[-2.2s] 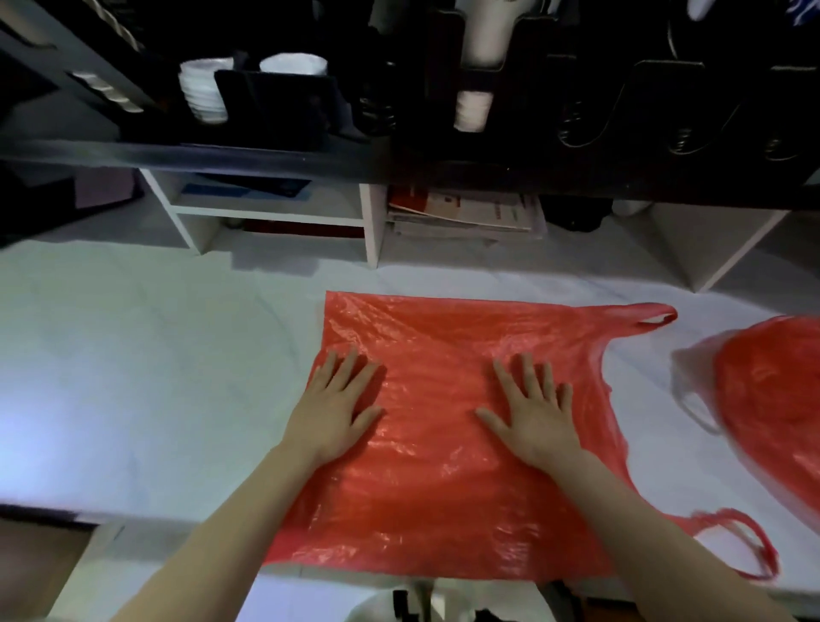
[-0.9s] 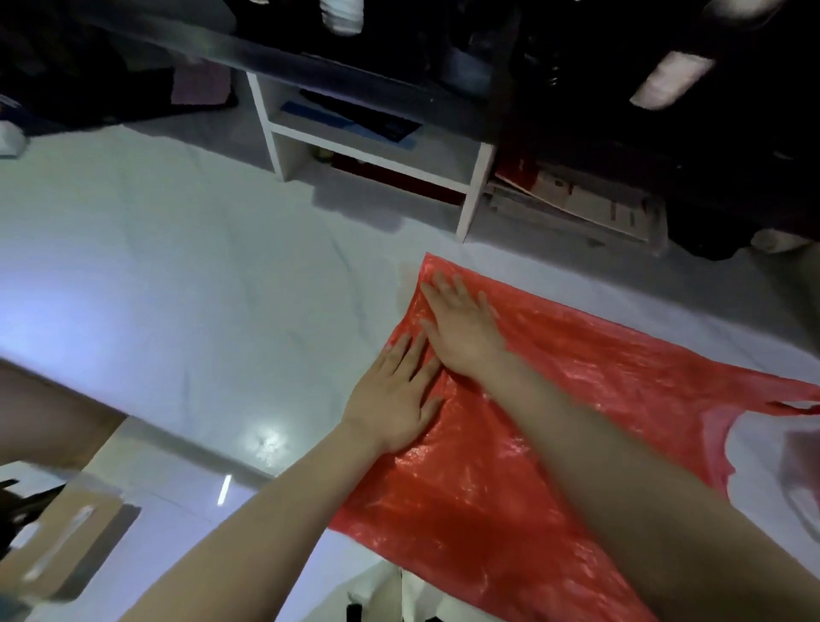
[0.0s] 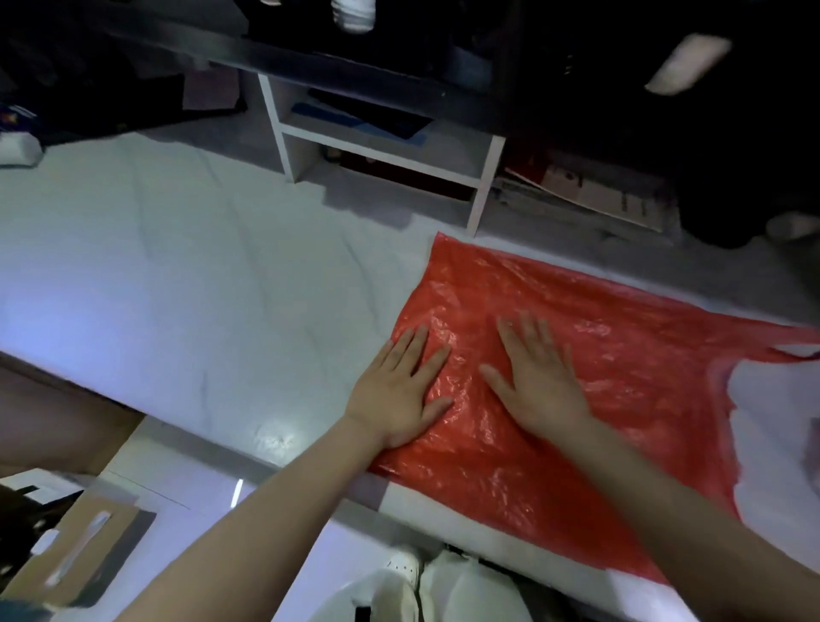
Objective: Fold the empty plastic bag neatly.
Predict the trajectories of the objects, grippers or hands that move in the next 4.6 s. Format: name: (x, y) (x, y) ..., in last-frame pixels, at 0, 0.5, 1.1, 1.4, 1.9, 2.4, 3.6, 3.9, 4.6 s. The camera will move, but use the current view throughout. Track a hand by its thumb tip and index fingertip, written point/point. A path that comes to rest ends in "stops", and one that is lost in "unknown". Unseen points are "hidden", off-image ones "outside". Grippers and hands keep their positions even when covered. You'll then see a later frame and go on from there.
flat red plastic bag: (577, 391) (544, 413) (566, 449) (572, 459) (589, 475) (591, 481) (582, 463) (590, 427) (508, 336)
left hand: (451, 395)/(446, 338) (398, 384)/(395, 340) (361, 490)/(380, 449) (359, 496)/(378, 438) (358, 491)/(375, 439) (355, 499)/(383, 445) (341, 479)/(362, 465) (347, 363)/(356, 364) (334, 276)/(348, 288)
right hand: (483, 363)/(502, 313) (659, 495)/(666, 446) outside outside outside outside outside/(743, 607) outside (618, 401)/(641, 380)

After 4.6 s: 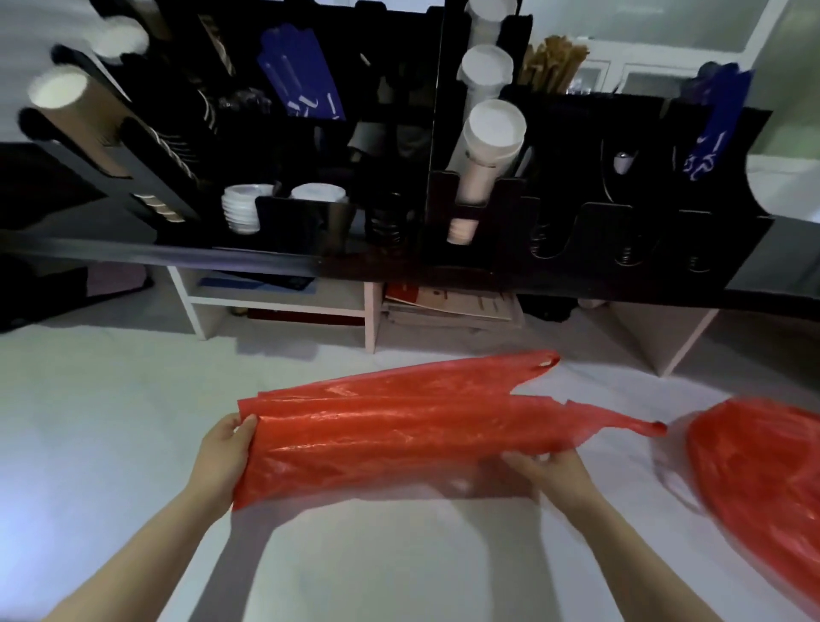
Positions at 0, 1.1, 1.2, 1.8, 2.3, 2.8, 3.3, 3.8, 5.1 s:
flat red plastic bag: (410, 430) (429, 452) (428, 451) (427, 451) (427, 453) (428, 453) (428, 453) (428, 454) (472, 438)
left hand: (252, 415)/(266, 422) (283, 470)/(301, 464) (283, 465)/(294, 450) (291, 497)/(289, 463) (372, 451)/(351, 412) (373, 451)/(349, 409) (417, 430)/(394, 390) (421, 440)/(396, 398) (403, 460)/(386, 417)
right hand: (504, 459)/(515, 437) (529, 439)/(528, 455) (528, 435)/(534, 451) (543, 434)/(536, 447) (537, 454)/(539, 464) (572, 444)/(570, 447) (541, 456)/(544, 423) (498, 423)/(497, 383) (426, 471)/(424, 424)

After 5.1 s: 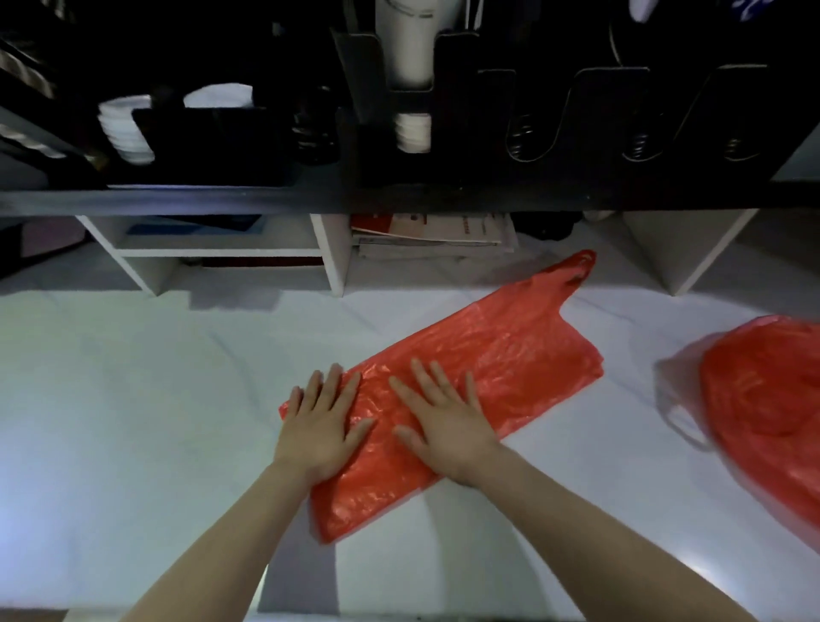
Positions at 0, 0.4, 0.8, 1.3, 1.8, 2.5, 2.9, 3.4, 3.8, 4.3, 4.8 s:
flat red plastic bag: (448, 385) (453, 397) (456, 416) (477, 426) (549, 457) (586, 476) (595, 482) (591, 477) stops
left hand: (370, 416)/(354, 368) (337, 454)/(344, 424) (349, 501)/(366, 472) (389, 577)/(409, 524) outside/(484, 571) outside/(509, 592) outside outside outside/(524, 604) outside/(503, 608) (548, 576)/(536, 510)
right hand: (396, 426)/(394, 374) (422, 462)/(457, 416) (470, 496)/(505, 449) (516, 621)/(525, 547) outside/(619, 598) outside/(666, 607) outside/(570, 550) outside/(565, 545) outside/(565, 538) outside/(568, 545) outside/(568, 544)

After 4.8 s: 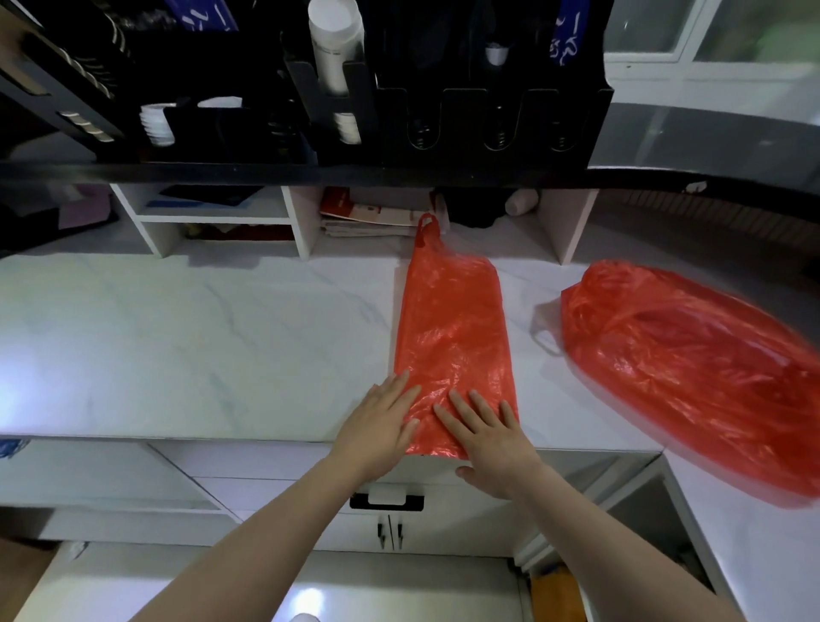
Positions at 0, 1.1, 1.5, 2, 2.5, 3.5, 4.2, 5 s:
left hand: (417, 410)/(417, 375) (432, 454)/(441, 396) (415, 454)/(434, 417) (417, 431)/(418, 437) (407, 445)/(413, 439) (409, 428)/(405, 423) (397, 404)/(394, 419) (400, 401)/(397, 411)
right hand: (452, 465)/(438, 399) (518, 452)/(511, 433) (521, 448)/(513, 425) (519, 455)/(516, 440) (528, 456)/(520, 440) (516, 419)/(514, 427) (517, 398)/(514, 407) (512, 392)/(518, 405)

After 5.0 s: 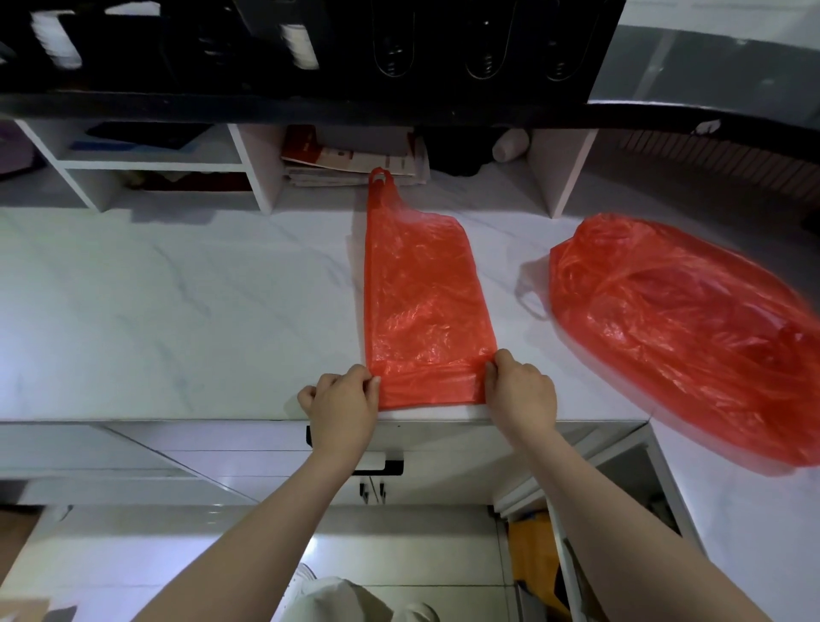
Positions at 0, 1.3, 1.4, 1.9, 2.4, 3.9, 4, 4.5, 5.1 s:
flat red plastic bag: (425, 308) (428, 311) (431, 315) (430, 318) (431, 316) (429, 327) (429, 326) (426, 329) (419, 331)
left hand: (373, 373)/(369, 383) (418, 421)/(414, 359) (410, 426)/(411, 366) (358, 413)/(375, 390) (370, 375)/(360, 358) (376, 391)/(375, 374) (379, 385)/(373, 368) (363, 400)/(375, 368) (402, 435)/(407, 387)
right hand: (494, 361)/(500, 374) (464, 424)/(467, 361) (479, 424)/(476, 366) (500, 397)/(491, 395) (497, 379)/(507, 354) (492, 382)/(493, 383) (490, 377)/(493, 375) (490, 381)/(500, 359) (424, 432)/(423, 377)

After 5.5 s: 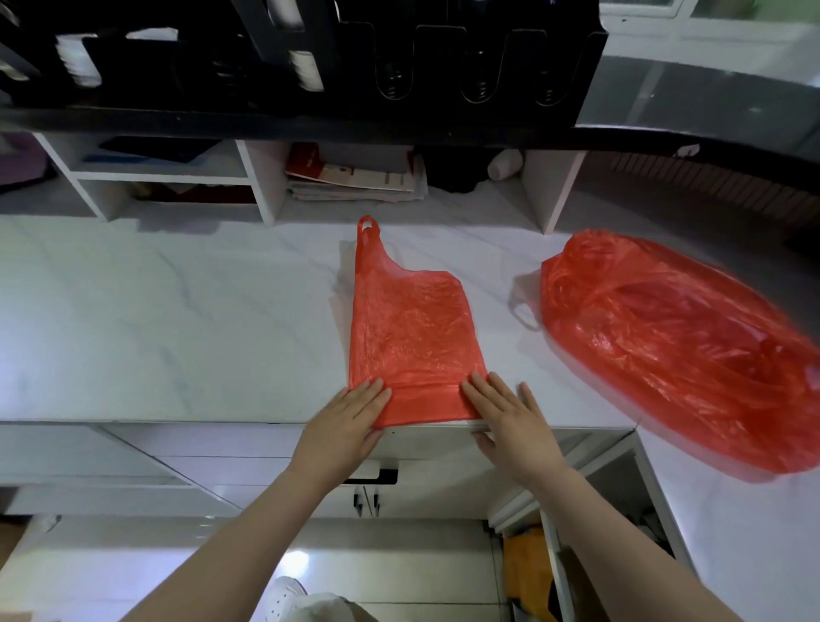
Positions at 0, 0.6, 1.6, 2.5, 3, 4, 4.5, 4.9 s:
flat red plastic bag: (414, 344) (417, 342) (417, 344) (417, 353) (420, 357) (417, 367) (424, 378) (419, 387)
left hand: (381, 431)/(384, 394) (372, 385)/(355, 361) (393, 433)/(390, 386) (361, 398)/(370, 362) (384, 421)/(406, 376) (370, 376)/(353, 356) (393, 443)/(405, 398) (372, 433)/(379, 399)
right hand: (470, 426)/(463, 376) (477, 384)/(483, 374) (445, 426)/(451, 367) (475, 379)/(486, 356) (406, 436)/(414, 375) (475, 382)/(493, 364) (425, 436)/(422, 384) (478, 430)/(474, 389)

